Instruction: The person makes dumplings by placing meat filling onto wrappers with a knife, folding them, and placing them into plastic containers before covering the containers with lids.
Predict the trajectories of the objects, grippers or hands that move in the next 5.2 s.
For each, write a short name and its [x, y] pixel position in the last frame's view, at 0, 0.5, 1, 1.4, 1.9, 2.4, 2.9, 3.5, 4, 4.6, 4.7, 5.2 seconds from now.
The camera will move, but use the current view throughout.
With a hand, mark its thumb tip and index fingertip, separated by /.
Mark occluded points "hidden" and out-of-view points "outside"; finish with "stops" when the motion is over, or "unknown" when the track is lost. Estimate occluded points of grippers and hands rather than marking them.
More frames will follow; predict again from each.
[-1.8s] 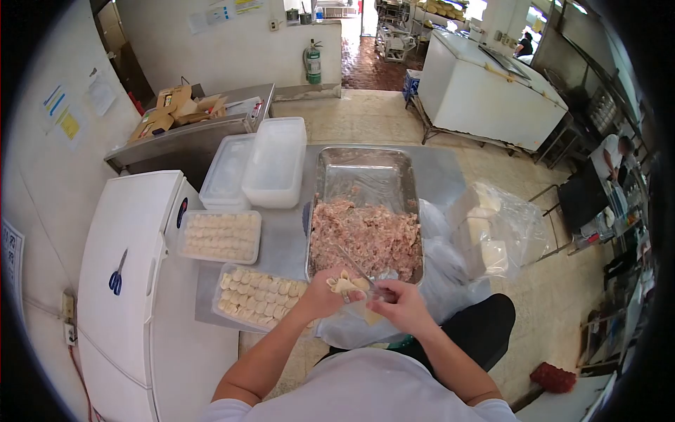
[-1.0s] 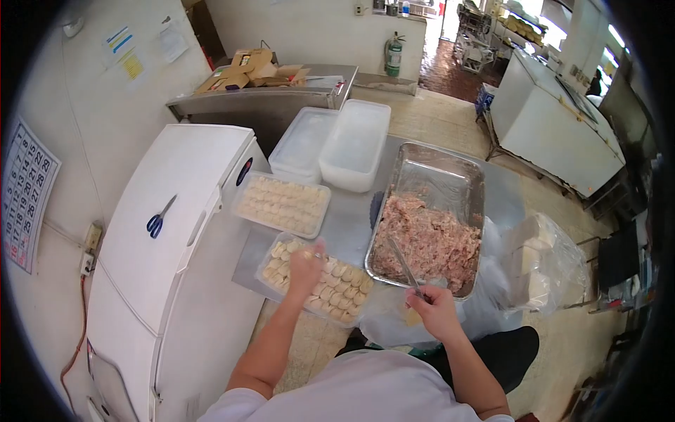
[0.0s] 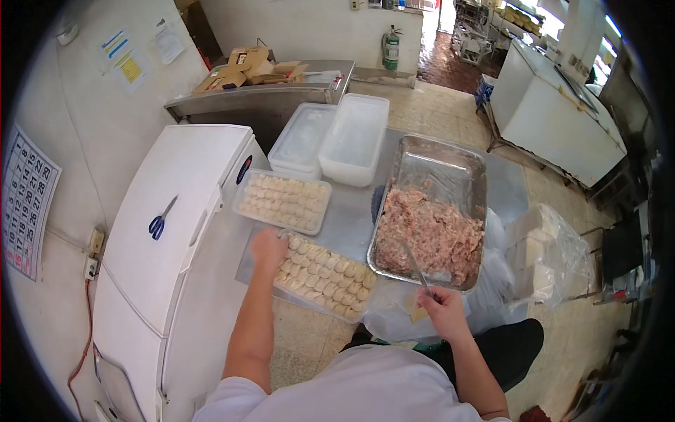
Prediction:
metal knife: [419, 272] [462, 276] [450, 282] [453, 280] [457, 281] stops
translucent plastic lid: [304, 136] [304, 136] [304, 136] [304, 136] [303, 135] [288, 154] [310, 196] [323, 198] [347, 189] [352, 176] [351, 173] [345, 167]
translucent plastic lid: hidden hidden hidden hidden hidden [285, 154] [307, 197] [320, 200] [345, 192] [344, 178] [341, 175] [325, 167]
left hand: [287, 237]/[278, 240] [329, 261]/[333, 258] [340, 216]/[340, 214] [315, 170]/[310, 165] [307, 163]/[301, 159] [292, 176]/[289, 176] [323, 248]/[318, 242] [312, 239]/[309, 248] [324, 223]/[327, 219] [331, 228]/[334, 216] [332, 227]/[330, 207] [324, 221]/[325, 202]
right hand: [420, 298]/[417, 295] [476, 296]/[473, 289] [455, 295]/[458, 286] [458, 292]/[464, 283] [468, 289]/[475, 278] [422, 273]/[426, 263] [331, 226]/[333, 230] [357, 234]/[358, 226] [380, 226]/[374, 228] [387, 225]/[386, 228] [385, 220]/[388, 225] [379, 231]/[385, 222]

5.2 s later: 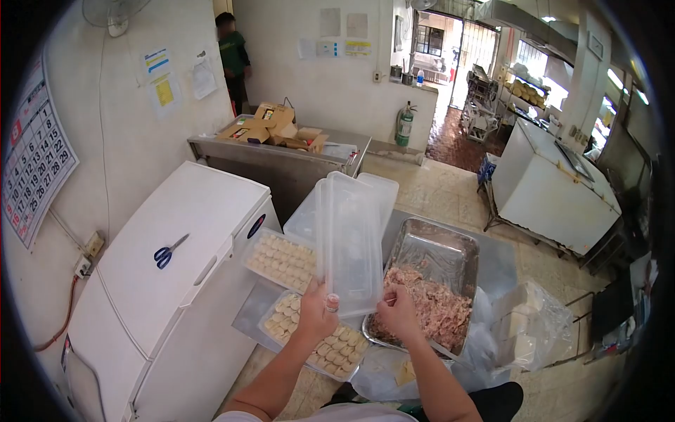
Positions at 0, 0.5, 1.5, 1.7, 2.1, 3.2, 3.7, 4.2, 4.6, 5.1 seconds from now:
translucent plastic lid: [355, 245] [385, 231] [404, 277] [353, 300] [308, 331] [305, 337] [304, 335] stops
translucent plastic lid: [343, 247] [333, 254] [320, 214] stops
left hand: [337, 292]/[338, 275] [315, 277]/[308, 254] [292, 216]/[288, 209] [285, 239]/[290, 242] [260, 307]/[259, 304] [255, 313]/[255, 313] [257, 314]/[257, 314] [258, 314]/[257, 312] [281, 308]/[274, 288] [277, 310]/[269, 291]
right hand: [378, 303]/[384, 296] [397, 291]/[401, 288] [422, 344]/[425, 338] [391, 359]/[383, 352] [350, 377]/[345, 371] [347, 357]/[349, 361] [348, 353]/[359, 345] [306, 373]/[312, 336] [306, 370]/[311, 336] [323, 364]/[333, 343]

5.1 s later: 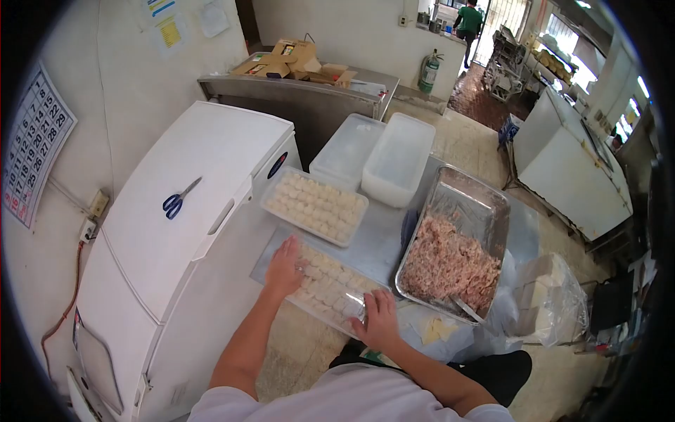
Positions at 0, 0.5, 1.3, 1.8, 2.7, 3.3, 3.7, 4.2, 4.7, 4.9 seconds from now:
plastic container of dumplings: [330, 287] [329, 289] [312, 201] stops
translucent plastic lid: [330, 285] [329, 286] [312, 199] stops
empty clear plastic container: [399, 157] [399, 157] [399, 157] [399, 157] [400, 156] [387, 238] [336, 291] stops
left hand: [303, 260]/[294, 238] [269, 271]/[270, 276] [258, 193]/[256, 191] [339, 192]/[318, 169] [343, 195]/[320, 169] [326, 185]/[314, 167] [274, 259]/[279, 259] [290, 275]/[289, 267] [427, 319]/[429, 311] [430, 316]/[433, 309]
right hand: [353, 321]/[366, 298] [367, 321]/[372, 323] [351, 216]/[355, 223] [378, 207]/[386, 208] [419, 174]/[422, 184] [437, 259]/[436, 261] [389, 299]/[392, 295] [389, 312]/[390, 308] [512, 312]/[511, 308] [552, 289]/[550, 291]

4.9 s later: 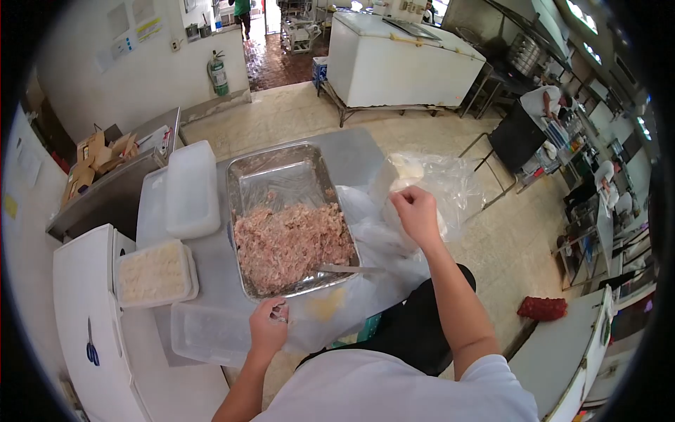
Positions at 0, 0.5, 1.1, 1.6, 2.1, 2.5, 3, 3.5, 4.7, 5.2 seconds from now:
thin clear plastic sheet: [380, 225] [374, 227] [380, 236] [381, 239] [378, 232] [379, 236] [381, 233] [385, 240] [388, 274] [307, 272]
left hand: [285, 309]/[283, 301] [291, 301]/[288, 294] [292, 297]/[289, 290] [282, 304]/[279, 297] [277, 311]/[274, 304] [276, 312]/[272, 305] [276, 311]/[273, 303] [290, 295]/[287, 286] [374, 276]/[379, 280] [292, 258]/[300, 244]
right hand: [395, 196]/[397, 199] [377, 223]/[377, 223] [383, 246]/[384, 244] [380, 253]/[384, 248] [380, 222]/[382, 221] [379, 231]/[387, 234] [385, 210]/[389, 220] [392, 233]/[397, 234] [405, 269]/[407, 271] [407, 273]/[410, 276]

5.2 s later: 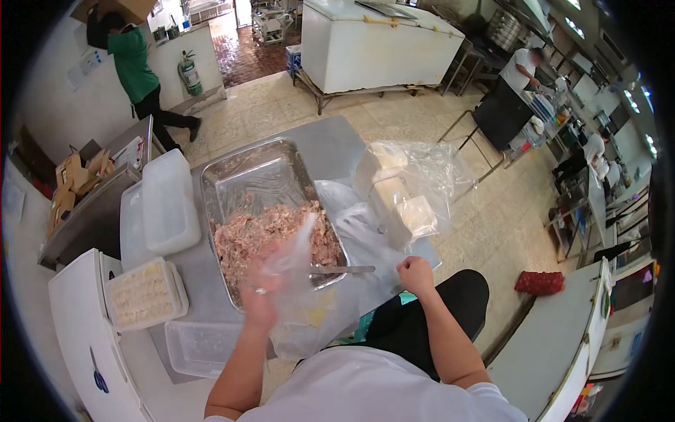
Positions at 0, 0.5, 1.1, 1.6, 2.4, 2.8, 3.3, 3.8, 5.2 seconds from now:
thin clear plastic sheet: [290, 285] [288, 315] [300, 297] [301, 290] [296, 300] [257, 313] [220, 347] [202, 363] [202, 365]
left hand: [272, 273]/[279, 256] [304, 291]/[293, 287] [325, 288]/[321, 286] [323, 289]/[319, 287] [325, 289]/[323, 275] [229, 285]/[242, 267] [193, 333]/[193, 324] [190, 339]/[193, 341] [187, 358]/[190, 352]
right hand: [398, 268]/[402, 270] [374, 261]/[377, 252] [378, 257]/[377, 255] [367, 258]/[368, 258] [368, 232]/[362, 232] [291, 314]/[283, 308] [264, 321]/[264, 321] [220, 358]/[216, 341] [221, 353]/[247, 356]

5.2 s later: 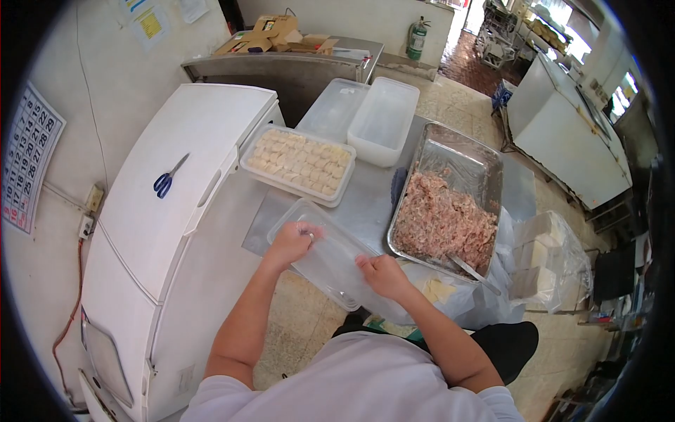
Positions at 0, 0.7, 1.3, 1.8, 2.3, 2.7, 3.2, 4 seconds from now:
left hand: [314, 239]/[321, 237] [302, 220]/[302, 219] [326, 239]/[315, 221] [325, 274]/[318, 222] [346, 283]/[343, 257] [340, 282]/[334, 257] [381, 273]/[377, 265] [448, 296]/[446, 292]
right hand: [357, 261]/[370, 281] [343, 281]/[340, 271] [340, 290]/[329, 260] [354, 295]/[354, 289] [369, 287]/[367, 286] [359, 285]/[360, 286] [473, 272]/[474, 276] [495, 283]/[495, 279]

